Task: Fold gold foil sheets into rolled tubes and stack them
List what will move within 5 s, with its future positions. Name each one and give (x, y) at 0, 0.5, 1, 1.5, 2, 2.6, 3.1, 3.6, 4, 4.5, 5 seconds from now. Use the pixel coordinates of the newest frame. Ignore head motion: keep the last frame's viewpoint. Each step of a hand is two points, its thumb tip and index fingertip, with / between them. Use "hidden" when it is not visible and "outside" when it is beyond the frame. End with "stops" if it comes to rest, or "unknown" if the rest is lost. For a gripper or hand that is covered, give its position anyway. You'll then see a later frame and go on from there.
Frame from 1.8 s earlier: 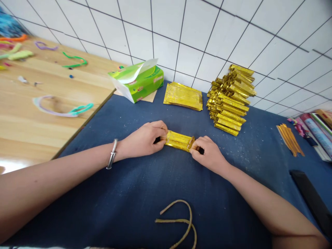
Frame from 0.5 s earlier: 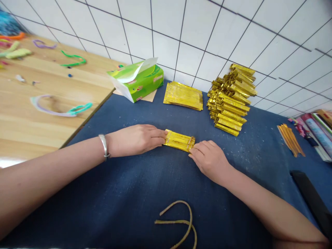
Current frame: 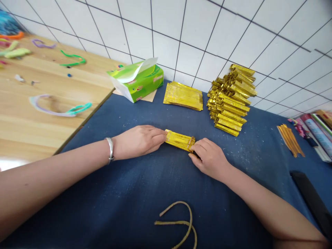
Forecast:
left hand: (161, 144)/(167, 141) (162, 145)/(167, 143) (160, 145)/(168, 143) (162, 144)/(167, 142) (164, 142)/(167, 141) (164, 145)/(166, 144) (165, 139)/(167, 139) (166, 136)/(168, 137) (167, 136)/(168, 137) (166, 136)/(165, 138) (167, 140)/(165, 140)
right hand: (192, 154)/(192, 150) (194, 152)/(193, 152) (194, 151)/(192, 150) (195, 152)/(192, 151) (197, 148)/(192, 145) (196, 154)/(189, 153) (196, 147)/(192, 145) (195, 142)/(191, 142) (194, 141)/(191, 141) (194, 142)/(194, 144) (194, 144)/(193, 145)

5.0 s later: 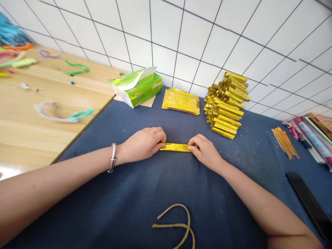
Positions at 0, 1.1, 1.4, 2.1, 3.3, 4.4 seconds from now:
right hand: (191, 147)/(190, 148) (193, 149)/(188, 147) (195, 150)/(189, 147) (194, 147)/(191, 145) (192, 157)/(186, 153) (190, 159)/(184, 152)

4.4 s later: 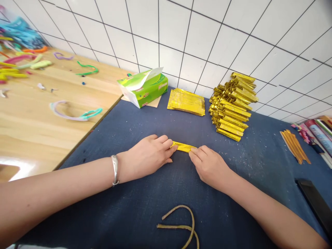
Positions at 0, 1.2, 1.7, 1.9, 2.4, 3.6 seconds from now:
left hand: (173, 160)/(175, 150) (174, 163)/(174, 157) (174, 164)/(175, 154) (173, 165)/(173, 154) (173, 164)/(173, 154) (161, 152)/(173, 150)
right hand: (195, 160)/(189, 154) (191, 159)/(181, 149) (197, 160)/(185, 151) (204, 161)/(188, 151) (211, 159)/(192, 152) (208, 160)/(192, 155)

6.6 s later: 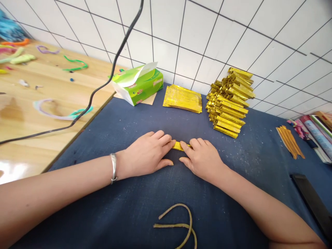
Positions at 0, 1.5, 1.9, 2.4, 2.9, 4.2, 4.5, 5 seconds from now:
left hand: (173, 162)/(175, 144) (166, 153)/(170, 142) (165, 154)/(176, 148) (165, 155)/(178, 149) (166, 156)/(178, 149) (158, 151)/(174, 150) (159, 152)/(175, 150) (161, 153)/(174, 149)
right hand: (181, 159)/(182, 143) (189, 161)/(191, 147) (187, 161)/(189, 146) (180, 161)/(177, 141) (181, 159)/(177, 141) (194, 161)/(187, 149) (198, 162)/(189, 150) (199, 165)/(189, 152)

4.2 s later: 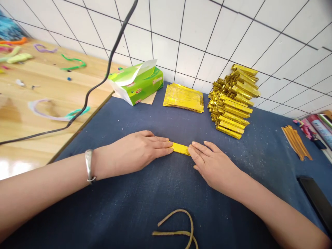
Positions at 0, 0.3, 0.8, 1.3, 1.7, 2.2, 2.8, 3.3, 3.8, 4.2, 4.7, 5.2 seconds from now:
folded gold foil sheet: (179, 149) (180, 148) (180, 148) (181, 149) (182, 150) (178, 148) (178, 146) (179, 145) stops
left hand: (157, 153)/(174, 152) (158, 154)/(175, 152) (160, 156)/(175, 151) (160, 160)/(177, 145) (162, 161)/(179, 146) (165, 151)/(176, 140) (162, 142)/(170, 136) (160, 153)/(162, 153) (161, 150)/(166, 149) (161, 148)/(168, 148) (163, 143)/(166, 141) (163, 147)/(167, 145)
right hand: (196, 164)/(188, 151) (199, 164)/(190, 152) (200, 168)/(190, 154) (199, 166)/(190, 149) (196, 165)/(189, 147) (194, 162)/(188, 147) (196, 157)/(193, 147) (196, 157)/(192, 153) (195, 154)/(192, 151) (195, 156)/(192, 151) (196, 152)/(193, 150) (194, 155)/(195, 151)

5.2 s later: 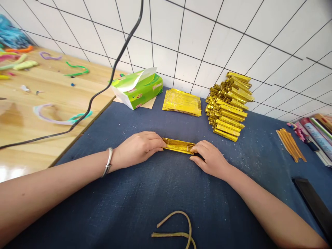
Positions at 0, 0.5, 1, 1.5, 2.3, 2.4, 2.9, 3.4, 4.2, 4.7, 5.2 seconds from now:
left hand: (162, 149)/(166, 148) (163, 147)/(166, 147) (164, 145)/(165, 145) (164, 145)/(163, 146) (164, 144)/(165, 144) (165, 144)/(169, 144) (168, 153)/(175, 150) (162, 157)/(170, 152) (163, 155)/(170, 152) (169, 152)/(176, 140) (173, 152)/(177, 138)
right hand: (192, 158)/(193, 154) (194, 151)/(193, 153) (194, 149)/(195, 154) (193, 149)/(196, 153) (193, 149)/(196, 150) (193, 149)/(194, 150) (188, 154)/(179, 150) (198, 157)/(187, 153) (200, 158)/(191, 155) (191, 169)/(184, 165) (180, 174)/(176, 163)

